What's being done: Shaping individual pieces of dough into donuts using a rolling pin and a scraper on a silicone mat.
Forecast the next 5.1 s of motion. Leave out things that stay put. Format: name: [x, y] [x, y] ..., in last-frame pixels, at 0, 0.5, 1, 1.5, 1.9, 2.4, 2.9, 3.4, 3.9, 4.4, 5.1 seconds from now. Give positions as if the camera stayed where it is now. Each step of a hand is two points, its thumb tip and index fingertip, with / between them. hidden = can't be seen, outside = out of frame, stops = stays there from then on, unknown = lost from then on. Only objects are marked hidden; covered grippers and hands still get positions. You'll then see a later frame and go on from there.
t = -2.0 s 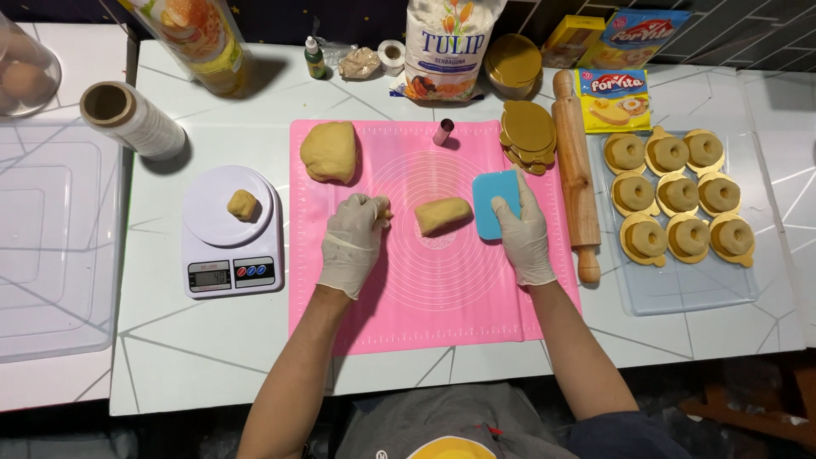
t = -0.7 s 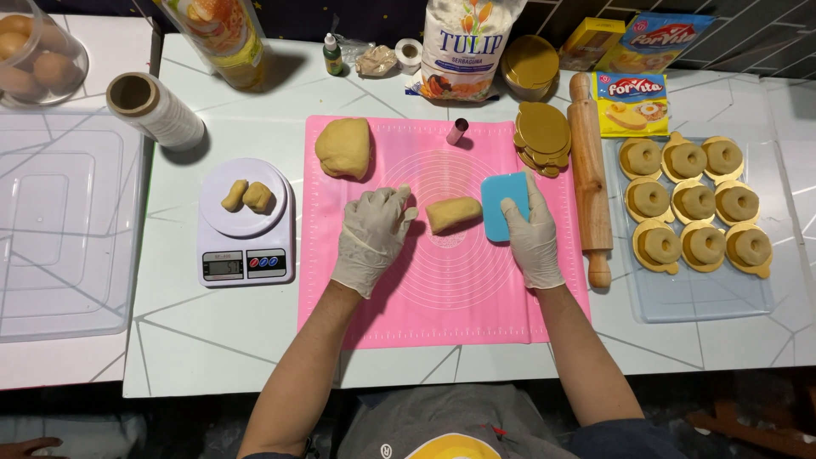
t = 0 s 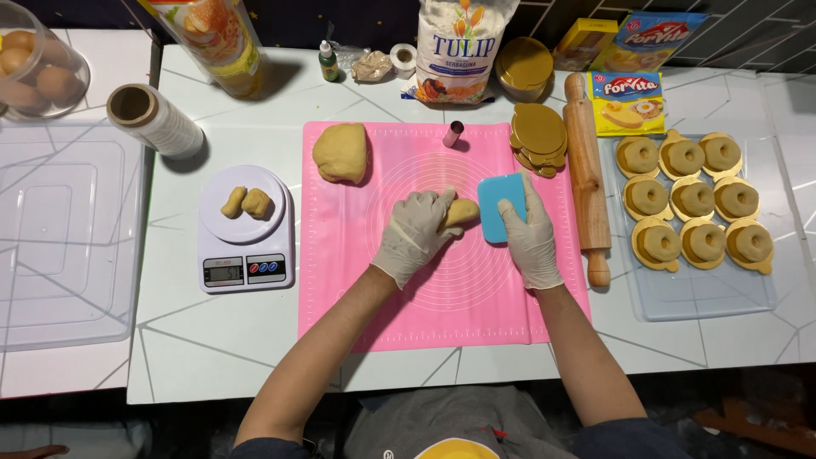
blue plastic dough scraper: [501, 208] [502, 208] [500, 207] [501, 208] [501, 210] [499, 210] [501, 212] [500, 210] [467, 222] [452, 220] [502, 198]
thick dough log: [458, 212] [394, 143] [397, 153] [388, 145] [386, 149] stops
small oblong dough piece: [233, 201] [233, 201] [233, 201] [233, 201] [233, 201] [233, 201] [236, 201] [400, 210] [437, 232] [429, 234] [380, 205]
left hand: [458, 236]/[453, 193] [407, 151]/[379, 134] [414, 166]/[389, 116] [380, 140]/[369, 124] [395, 150]/[395, 125] [391, 169]/[382, 127] [238, 219]/[224, 200] [401, 218]/[400, 208] [434, 243]/[429, 226] [444, 237]/[437, 227] [385, 208]/[385, 205]
right hand: [497, 206]/[520, 174] [495, 205]/[520, 173] [497, 206]/[520, 174] [498, 207]/[520, 175] [496, 208]/[519, 176] [495, 208]/[516, 177] [498, 212]/[516, 180] [496, 210]/[518, 179] [470, 228]/[486, 190] [462, 231]/[457, 190] [499, 193]/[520, 163]

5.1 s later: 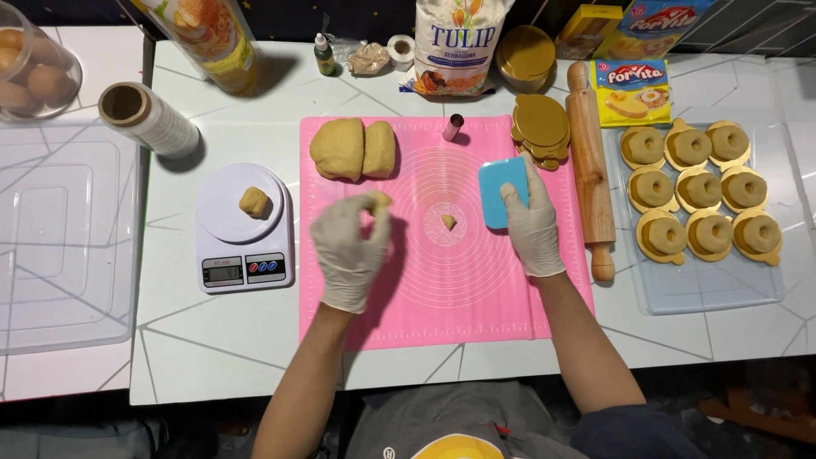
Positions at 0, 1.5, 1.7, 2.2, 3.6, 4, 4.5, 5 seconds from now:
blue plastic dough scraper: [504, 193] [491, 195] [491, 193] [489, 195] [485, 200] [454, 211] [436, 202] [480, 209]
small oblong dough piece: [379, 201] [232, 211] [232, 211] [232, 211] [424, 218] [439, 226] [436, 230] [400, 205]
left hand: [384, 206]/[384, 202] [392, 136]/[381, 132] [409, 141]/[380, 115] [441, 198]/[434, 197] [435, 229]/[428, 216] [453, 234]/[441, 217] [441, 230]/[438, 225] [403, 210]/[399, 202]
right hand: [500, 188]/[521, 156] [489, 195]/[508, 161] [491, 194]/[508, 162] [490, 195]/[508, 162] [482, 206]/[498, 171] [459, 218]/[462, 187] [444, 216]/[445, 182] [485, 214]/[493, 176]

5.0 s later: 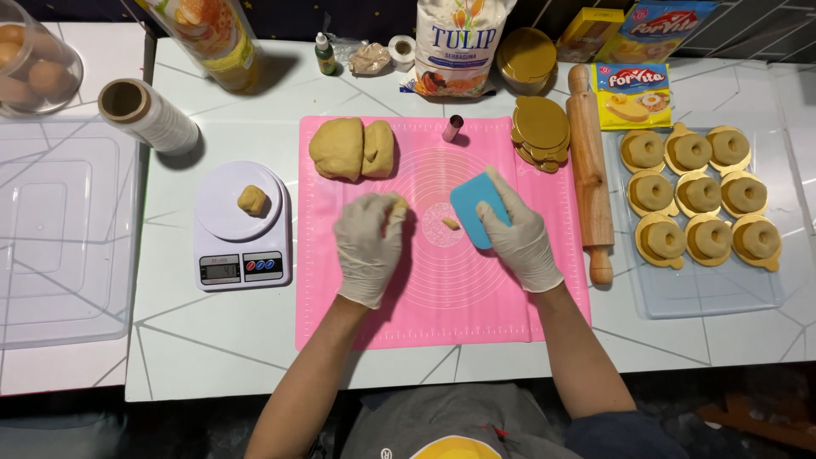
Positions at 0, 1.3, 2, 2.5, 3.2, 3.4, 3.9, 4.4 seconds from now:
blue plastic dough scraper: [478, 209] [468, 211] [465, 212] [466, 212] [487, 201] [488, 200] [482, 201] [520, 188]
small oblong dough piece: [399, 204] [236, 191] [236, 191] [236, 191] [236, 191] [236, 191] [236, 191] hidden
left hand: [401, 209]/[398, 201] [395, 209]/[397, 206] [284, 182]/[288, 171] [253, 188]/[222, 176] [437, 242]/[459, 222] [446, 220]/[451, 216] [383, 154]/[370, 137] [276, 200]/[236, 176]
right hand: [484, 215]/[492, 177] [469, 211]/[482, 173] [470, 212]/[479, 177] [471, 211]/[480, 176] [491, 203]/[508, 170] [492, 203]/[510, 169] [489, 205]/[504, 172] [527, 190]/[545, 157]

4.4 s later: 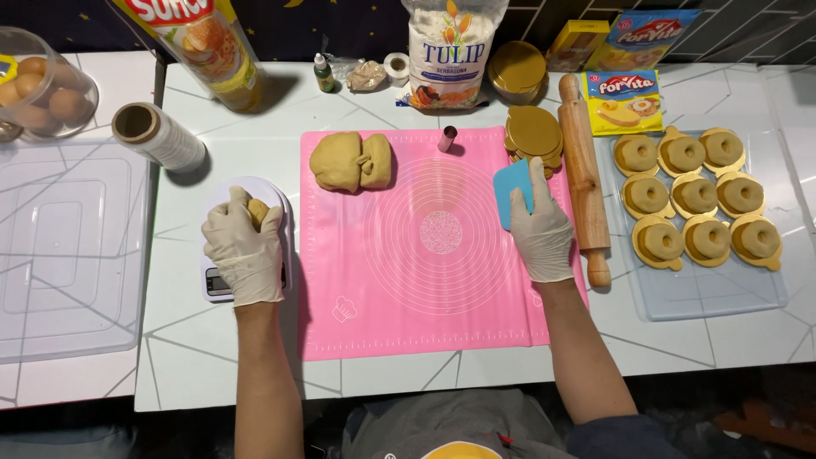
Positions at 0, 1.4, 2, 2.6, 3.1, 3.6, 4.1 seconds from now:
rounded dough portion: [256, 210] [445, 238] [446, 233] [439, 230] [448, 234] [439, 232] [440, 234]
left hand: [277, 212]/[239, 190] [449, 254]/[450, 223] [440, 237]/[445, 221] [435, 244]/[433, 219] [449, 247]/[443, 223] [441, 245]/[433, 232] [434, 245]/[428, 240]
right hand: [519, 195]/[535, 163] [449, 248]/[442, 228] [447, 238]/[445, 218] [443, 251]/[443, 219] [455, 248]/[449, 226] [446, 250]/[444, 217] [442, 255]/[444, 233]

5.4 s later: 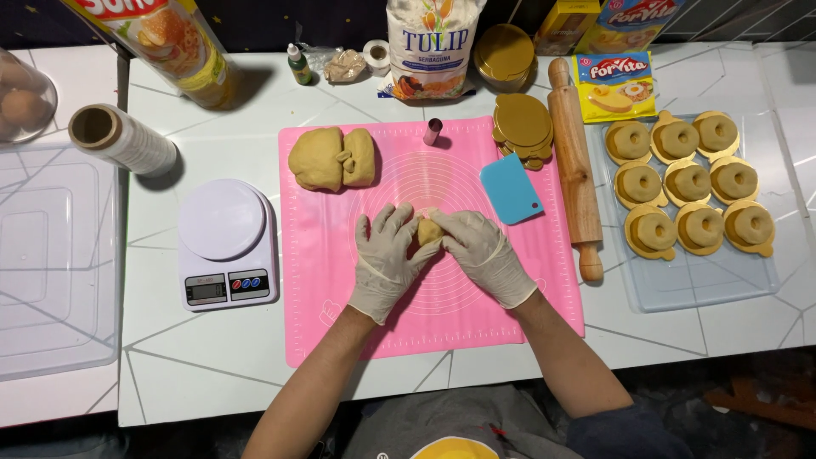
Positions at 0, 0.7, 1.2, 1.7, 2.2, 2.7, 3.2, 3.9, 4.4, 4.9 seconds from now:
blue plastic dough scraper: [511, 189] [511, 189] [495, 176] [493, 144] [488, 154] stops
wooden rolling pin: [575, 168] [575, 168] [575, 168] [575, 168] [576, 145] [510, 192] [437, 228] [432, 232] [432, 237] [429, 227]
rounded dough portion: [428, 231] [440, 232] [435, 237] [434, 238] [434, 243] [428, 256] stops
left hand: [441, 244]/[422, 215] [439, 244]/[437, 216] [441, 247]/[435, 212] [447, 248]/[443, 210] [447, 251]/[436, 210] [387, 231]/[408, 214] [414, 224]/[408, 190] [416, 230]/[406, 201] [410, 236]/[406, 204] [406, 218]/[403, 186]
right hand: [443, 243]/[431, 216] [449, 238]/[447, 214] [500, 194]/[511, 161] [515, 155]/[543, 118] [555, 184]/[593, 169] [510, 238]/[535, 183] [451, 246]/[437, 199] [453, 219]/[442, 197] [448, 228]/[440, 203] [447, 205]/[438, 183]

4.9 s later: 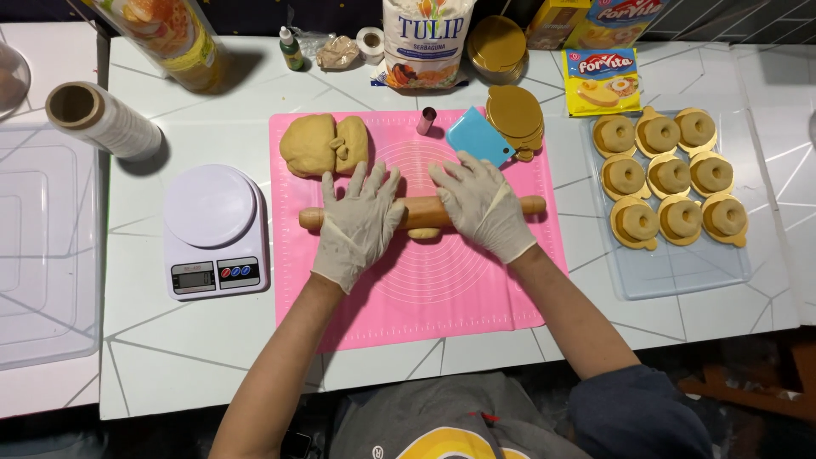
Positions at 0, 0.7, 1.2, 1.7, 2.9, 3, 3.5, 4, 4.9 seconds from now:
wooden rolling pin: [423, 213] [419, 207] [422, 231] [422, 222] [422, 224] [423, 241] [422, 227] [422, 228] [421, 201]
left hand: [399, 206]/[396, 174] [426, 244]/[391, 170] [398, 238]/[393, 201] [392, 221]/[387, 183] [407, 221]/[390, 174] [406, 253]/[393, 206] [411, 224]/[394, 177] [408, 225]/[393, 181] [409, 168]/[395, 123]
right hand: [440, 193]/[431, 171] [435, 179]/[431, 167] [436, 237]/[434, 198] [437, 211]/[431, 179] [436, 215]/[439, 175] [439, 247]/[446, 206] [434, 221]/[437, 175] [433, 228]/[442, 183] [427, 171]/[439, 122]

